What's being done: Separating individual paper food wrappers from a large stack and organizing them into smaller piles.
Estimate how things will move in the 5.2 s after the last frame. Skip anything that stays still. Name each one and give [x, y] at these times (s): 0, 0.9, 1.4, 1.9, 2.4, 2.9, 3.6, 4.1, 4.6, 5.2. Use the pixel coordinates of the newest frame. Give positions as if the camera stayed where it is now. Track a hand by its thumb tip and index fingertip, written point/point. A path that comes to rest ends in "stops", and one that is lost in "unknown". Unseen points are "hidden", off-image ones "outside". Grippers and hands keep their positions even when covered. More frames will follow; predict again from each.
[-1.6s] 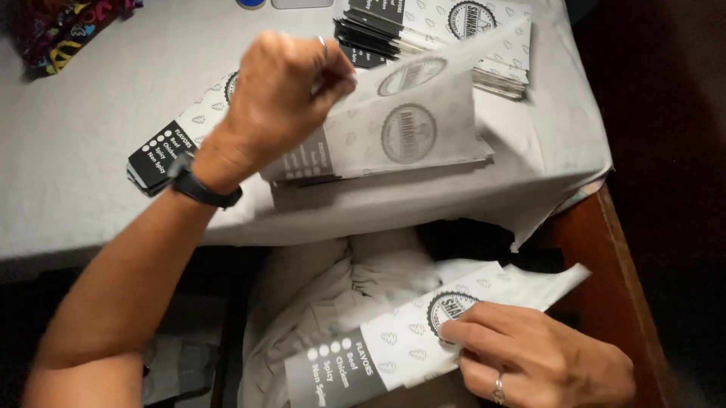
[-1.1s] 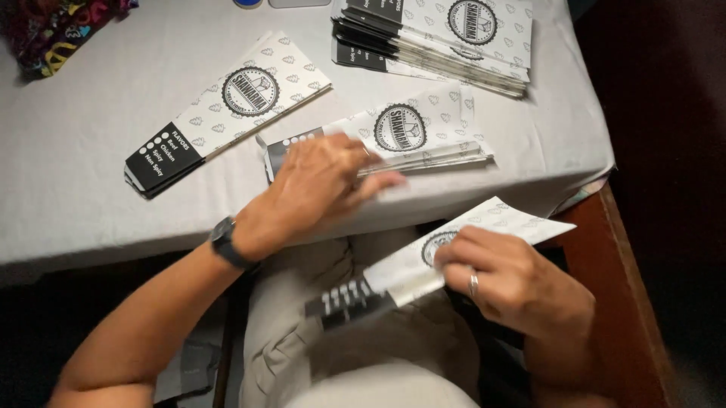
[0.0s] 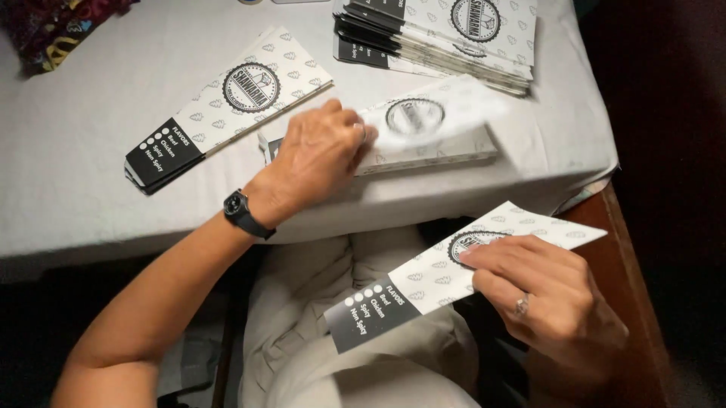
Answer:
thin bunch of shawarma wrappers: [448, 270] [407, 240] [400, 246] [412, 251] [437, 336] [424, 293] [414, 250] [434, 320] [428, 238] [414, 239]
single shawarma wrapper: [391, 122] [381, 135] [381, 135] [381, 135] hidden hidden hidden hidden hidden hidden
single shawarma wrapper: hidden hidden hidden [423, 197] [392, 108] [395, 128] [393, 130] hidden hidden hidden
single shawarma wrapper: hidden hidden hidden hidden hidden hidden [403, 197] [393, 108] [386, 126] [386, 126]
left hand: [375, 139]/[347, 152] [402, 234]/[394, 230] [410, 238]/[400, 228] [402, 204]/[396, 204] [347, 38]/[331, 39] [370, 144]/[355, 150] [379, 202]/[388, 215] [355, 69]/[361, 85] [419, 239]/[399, 232] [403, 243]/[395, 234]
right hand: [474, 282]/[482, 282] [427, 232]/[414, 220] [423, 232]/[434, 231] [451, 248]/[455, 249] [481, 384]/[486, 366] [462, 306]/[462, 299] [436, 256]/[452, 252] [485, 306]/[477, 311] [452, 235]/[456, 245] [427, 238]/[428, 225]

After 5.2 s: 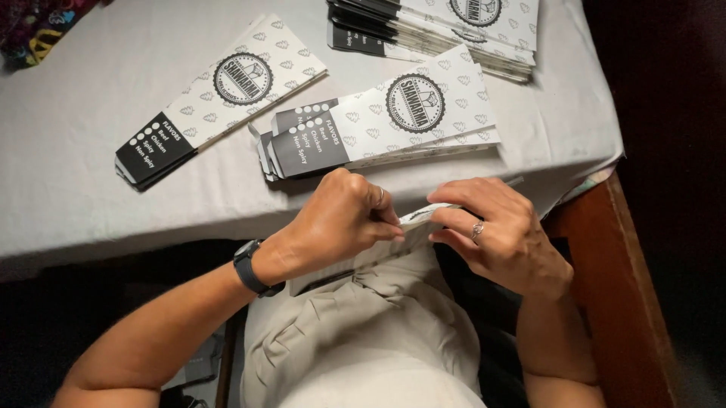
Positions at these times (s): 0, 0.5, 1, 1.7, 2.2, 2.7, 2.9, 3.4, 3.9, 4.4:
thin bunch of shawarma wrappers: [414, 232] [412, 236] [417, 236] [429, 298] [426, 253] [416, 233] [409, 234] [401, 245] [424, 272] [419, 238]
single shawarma wrapper: hidden hidden hidden [389, 96] [380, 113] [374, 117] [374, 117] [374, 117] hidden hidden
single shawarma wrapper: hidden hidden hidden hidden hidden hidden hidden [401, 189] [377, 93] [371, 114]
left hand: [404, 237]/[395, 228] [402, 244]/[392, 233] [410, 235]/[401, 235] [321, 34]/[330, 43] [376, 146]/[352, 162] [395, 221]/[392, 222] [398, 221]/[394, 218] [381, 185]/[384, 191] [350, 87]/[343, 98] [410, 260]/[383, 245]
right hand: [428, 232]/[428, 218] [423, 225]/[424, 210] [430, 224]/[451, 242] [482, 331]/[487, 334] [465, 248]/[467, 259] [428, 214]/[424, 213] [429, 223]/[418, 210] [443, 254]/[456, 241] [471, 303]/[463, 296] [441, 233]/[445, 244]

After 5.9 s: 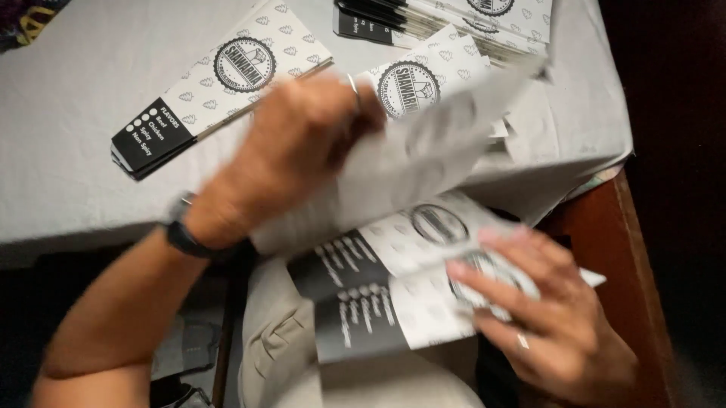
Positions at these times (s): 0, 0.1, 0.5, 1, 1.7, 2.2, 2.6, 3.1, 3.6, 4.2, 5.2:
thin bunch of shawarma wrappers: [425, 289] [432, 307] [432, 269] [423, 214] [415, 227] [406, 243] [435, 282] [429, 235] [432, 223] [429, 233] [414, 246]
single shawarma wrapper: [403, 156] [405, 115] [393, 100] [385, 104] [385, 104] [385, 104] hidden hidden hidden hidden hidden
single shawarma wrapper: hidden hidden hidden hidden hidden hidden [383, 109] [393, 89] [387, 102] stops
left hand: [368, 118]/[374, 126] [362, 62]/[363, 65] [397, 134]/[356, 131] [397, 219]/[383, 224] [401, 230]/[394, 225] [417, 220]/[401, 218] [344, 57]/[349, 57] [376, 114]/[355, 127] [421, 255]/[390, 252] [405, 225]/[398, 232] [417, 240]/[400, 226]
right hand: [478, 330]/[484, 313] [498, 356]/[494, 337] [480, 264]/[469, 257] [439, 211]/[436, 209] [430, 223]/[434, 215] [431, 234]/[439, 233] [502, 305]/[490, 301] [472, 260]/[470, 259] [453, 241]/[455, 243] [447, 246]/[455, 225] [443, 242]/[463, 233]

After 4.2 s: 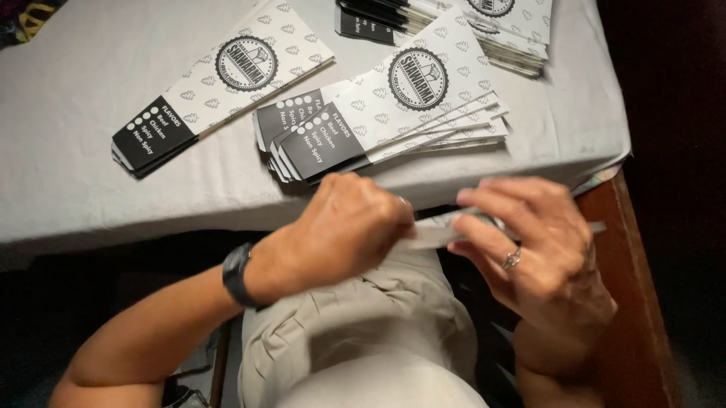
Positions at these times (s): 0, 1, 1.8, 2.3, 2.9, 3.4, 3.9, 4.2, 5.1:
thin bunch of shawarma wrappers: [431, 232] [416, 245] [481, 275] [427, 112] hidden hidden hidden hidden hidden
loose pile of shawarma wrappers: [388, 118] [388, 118] [388, 118] [388, 118] [380, 112] [377, 117] [378, 116] [382, 104] [379, 115]
left hand: [407, 224]/[399, 232] [419, 239]/[402, 225] [390, 106]/[360, 106] [287, 49]/[285, 58] [376, 192]/[362, 60] [343, 161]/[363, 64] [361, 174]/[364, 75] [386, 146]/[372, 80] [311, 133]/[292, 110]
right hand: [450, 245]/[457, 224] [446, 240]/[465, 232] [540, 302]/[535, 257] [479, 85]/[467, 76] [442, 177]/[373, 57] [442, 172]/[388, 67] [441, 166]/[397, 72] [388, 159]/[383, 76] [444, 125]/[461, 66]

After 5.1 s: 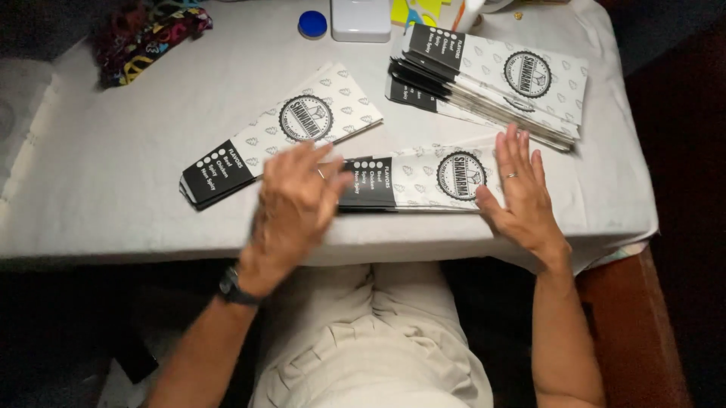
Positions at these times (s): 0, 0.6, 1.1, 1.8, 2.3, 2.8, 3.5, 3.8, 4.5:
bunch of folded shawarma wrappers: [281, 136] [280, 136] [398, 98] [457, 253] [450, 264] [449, 289] [479, 386] [467, 296] [450, 277]
loose pile of shawarma wrappers: [422, 179] [442, 199] stops
single shawarma wrapper: hidden hidden hidden hidden hidden [439, 257] [438, 180] stops
left hand: [356, 186]/[341, 163] [270, 155]/[264, 146] [364, 108]/[351, 116] [452, 227]/[441, 219] [456, 240]/[437, 230] [434, 245]/[445, 227] [413, 146]/[420, 159] [438, 201]/[413, 199] [436, 264]/[435, 258]
right hand: [477, 188]/[496, 137] [515, 194]/[523, 165] [533, 199]/[547, 177] [491, 239]/[499, 214] [494, 236]/[492, 224] [494, 266]/[498, 264] [553, 389]/[517, 361] [516, 314]/[490, 298] [477, 273]/[466, 256]

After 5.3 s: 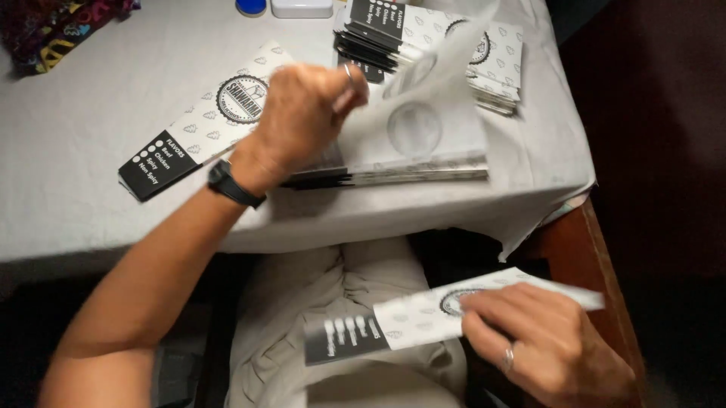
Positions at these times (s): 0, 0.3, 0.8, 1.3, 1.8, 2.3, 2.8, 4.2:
bunch of folded shawarma wrappers: [431, 320] [418, 277] [407, 239] [400, 240] [422, 318] [415, 233] [407, 237] [409, 231]
single shawarma wrapper: [391, 113] [383, 139] [384, 137] [384, 137] hidden hidden hidden hidden
single shawarma wrapper: hidden hidden hidden hidden [394, 118] [385, 146] [385, 146] hidden
left hand: [356, 91]/[359, 100] [395, 192]/[360, 169] [392, 224]/[388, 225] [399, 214]/[393, 208] [368, 86]/[358, 98] [417, 245]/[373, 232] [397, 237]/[391, 228] [391, 226]/[389, 221]
right hand: [476, 342]/[471, 327] [465, 275]/[455, 269] [427, 224]/[418, 210] [424, 235]/[443, 232] [490, 312]/[464, 316] [439, 232]/[444, 235] [421, 237]/[422, 217] [430, 221]/[427, 205]

